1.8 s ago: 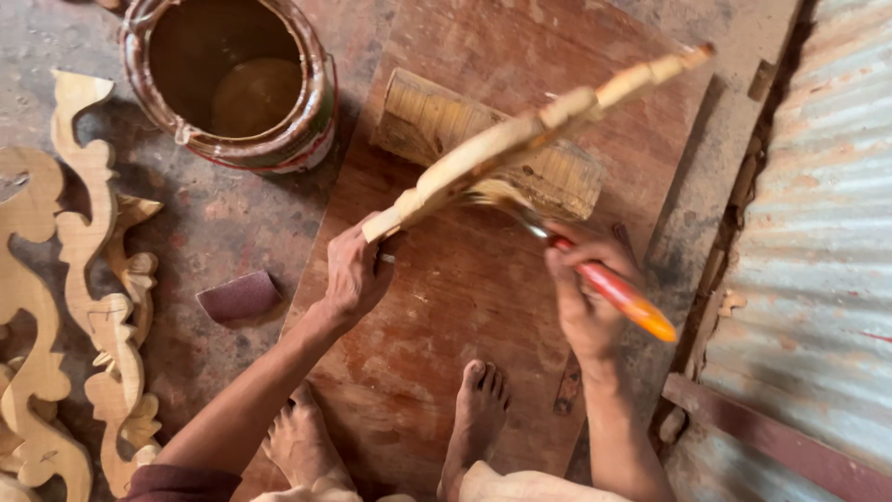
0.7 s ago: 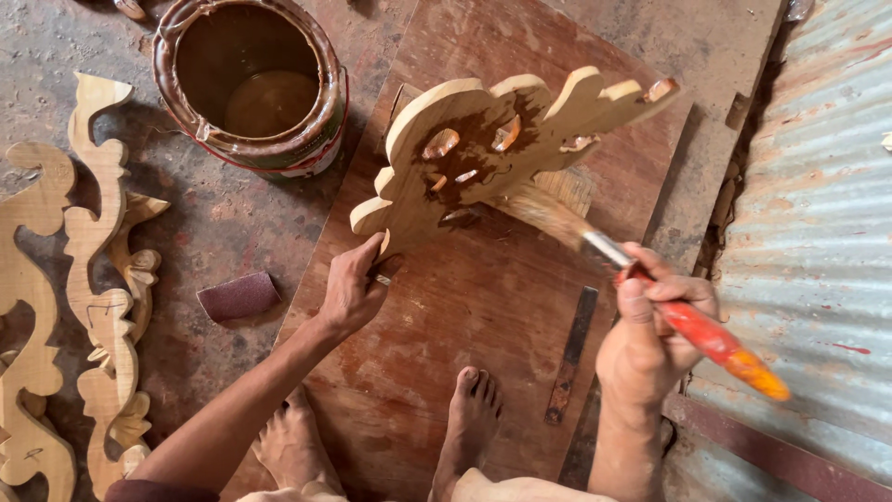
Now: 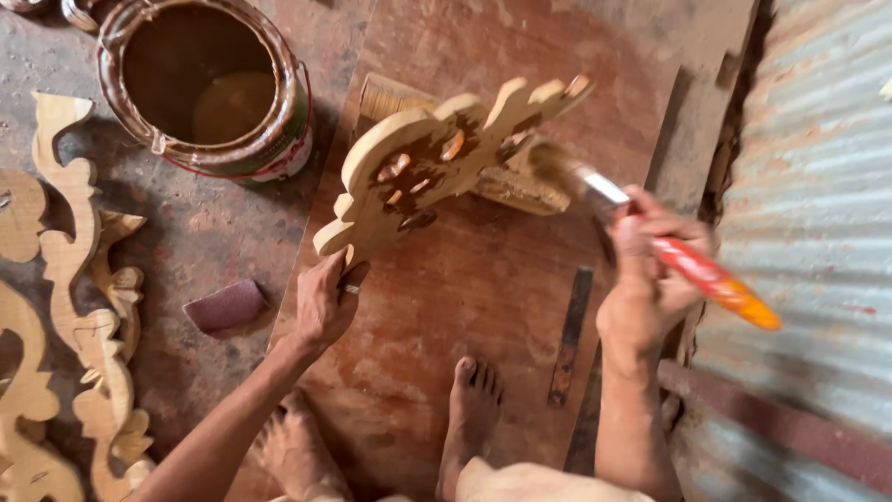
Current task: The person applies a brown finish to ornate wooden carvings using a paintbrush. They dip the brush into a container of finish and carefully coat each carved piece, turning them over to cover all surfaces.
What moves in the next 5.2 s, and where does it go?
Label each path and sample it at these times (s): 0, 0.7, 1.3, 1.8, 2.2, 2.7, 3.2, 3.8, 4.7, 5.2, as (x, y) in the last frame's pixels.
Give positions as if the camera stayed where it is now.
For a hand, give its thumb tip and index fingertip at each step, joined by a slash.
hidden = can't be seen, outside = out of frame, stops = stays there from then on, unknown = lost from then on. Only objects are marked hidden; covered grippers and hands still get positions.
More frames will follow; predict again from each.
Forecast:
ornate leaf-shaped wooden carving: (435, 160) (436, 171) (427, 176) (426, 162) (420, 135) (448, 155) (436, 157) (461, 180) (467, 196) (543, 170)
paintbrush with red-orange handle: (644, 234) (557, 212) (602, 177) (631, 201) (696, 249) (665, 230) (641, 258) (735, 276) (661, 356) (590, 324)
left hand: (364, 266)/(355, 249) (359, 262)/(353, 248) (356, 264)/(347, 260) (370, 272)/(373, 275) (352, 261)/(359, 302) (363, 268)/(365, 300) (370, 255)/(350, 258) (338, 237)/(337, 195) (385, 166)/(407, 182) (490, 134)/(528, 110)
right hand: (623, 224)/(645, 226) (540, 201)/(548, 200) (583, 172)/(590, 171) (627, 189)/(635, 192) (686, 240)/(714, 243) (631, 211)/(648, 212) (639, 248)/(655, 249) (740, 270)/(766, 279) (679, 376)/(728, 394) (678, 388)/(691, 359)

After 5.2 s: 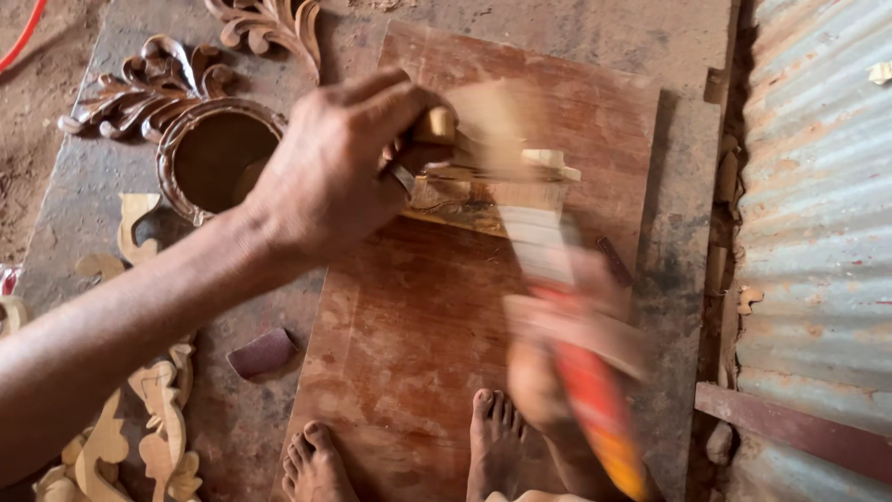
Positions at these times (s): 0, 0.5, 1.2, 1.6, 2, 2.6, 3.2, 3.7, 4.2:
ornate leaf-shaped wooden carving: (471, 156) (492, 147) (469, 144) (526, 148) (525, 167) (464, 167) (473, 165) (489, 146) (480, 144)
paintbrush with red-orange handle: (557, 296) (564, 271) (624, 276) (615, 248) (687, 286) (597, 277) (596, 249) (612, 238) (635, 223)
left hand: (423, 134)/(444, 110) (423, 133)/(436, 108) (429, 125)/(433, 109) (486, 127)/(490, 111) (481, 165)/(489, 147) (399, 239)/(423, 204) (419, 221)/(418, 238) (413, 186)/(424, 200) (406, 180)/(414, 198)
right hand: (648, 350)/(660, 320) (565, 299)/(593, 307) (568, 253)/(592, 260) (600, 228)/(631, 225) (657, 256)/(687, 268) (589, 268)/(606, 269) (581, 241)/(590, 245) (594, 230)/(607, 234) (604, 215)/(618, 214)

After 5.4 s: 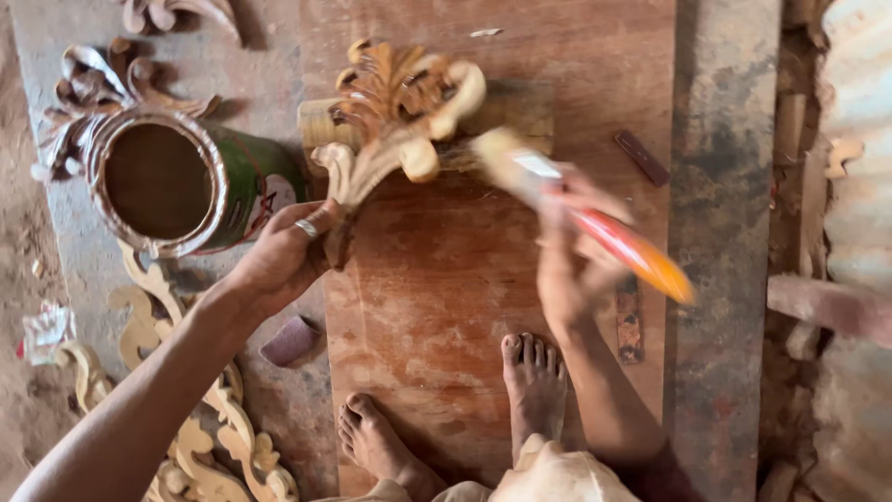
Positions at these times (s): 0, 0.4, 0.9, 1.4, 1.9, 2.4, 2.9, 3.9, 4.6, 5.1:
ornate leaf-shaped wooden carving: (390, 128) (391, 132) (372, 127) (377, 143) (358, 139) (346, 140) (382, 186) (396, 164) (420, 159) (414, 159)
paintbrush with red-orange handle: (574, 209) (510, 179) (604, 198) (517, 204) (506, 197) (499, 200) (596, 185) (608, 101) (554, 193) (543, 192)
left hand: (330, 200)/(348, 216) (363, 222)/(373, 243) (310, 206)/(320, 236) (280, 221)/(295, 254) (274, 221)/(287, 251) (259, 229)/(273, 257) (322, 269)/(346, 287) (345, 233)/(361, 255) (331, 247)/(329, 240) (331, 248)/(329, 245)
right hand: (559, 200)/(580, 189) (533, 180)/(547, 174) (591, 211)/(614, 212) (559, 223)/(588, 210) (512, 219)/(525, 207) (494, 205)/(512, 194) (591, 178)/(605, 179) (562, 98)/(576, 88) (563, 172)/(582, 168) (517, 196)/(533, 198)

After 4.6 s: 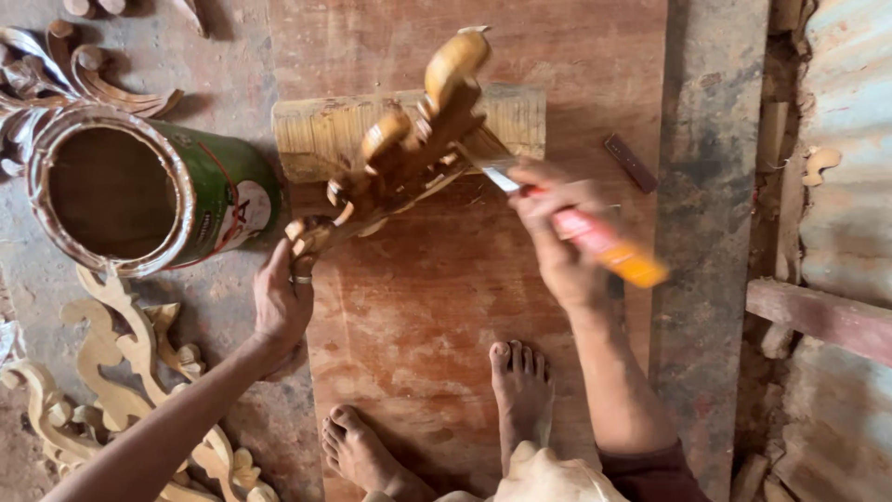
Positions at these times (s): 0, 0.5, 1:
right hand: (560, 184)/(581, 181) (512, 209)/(530, 213) (548, 185)/(561, 183)

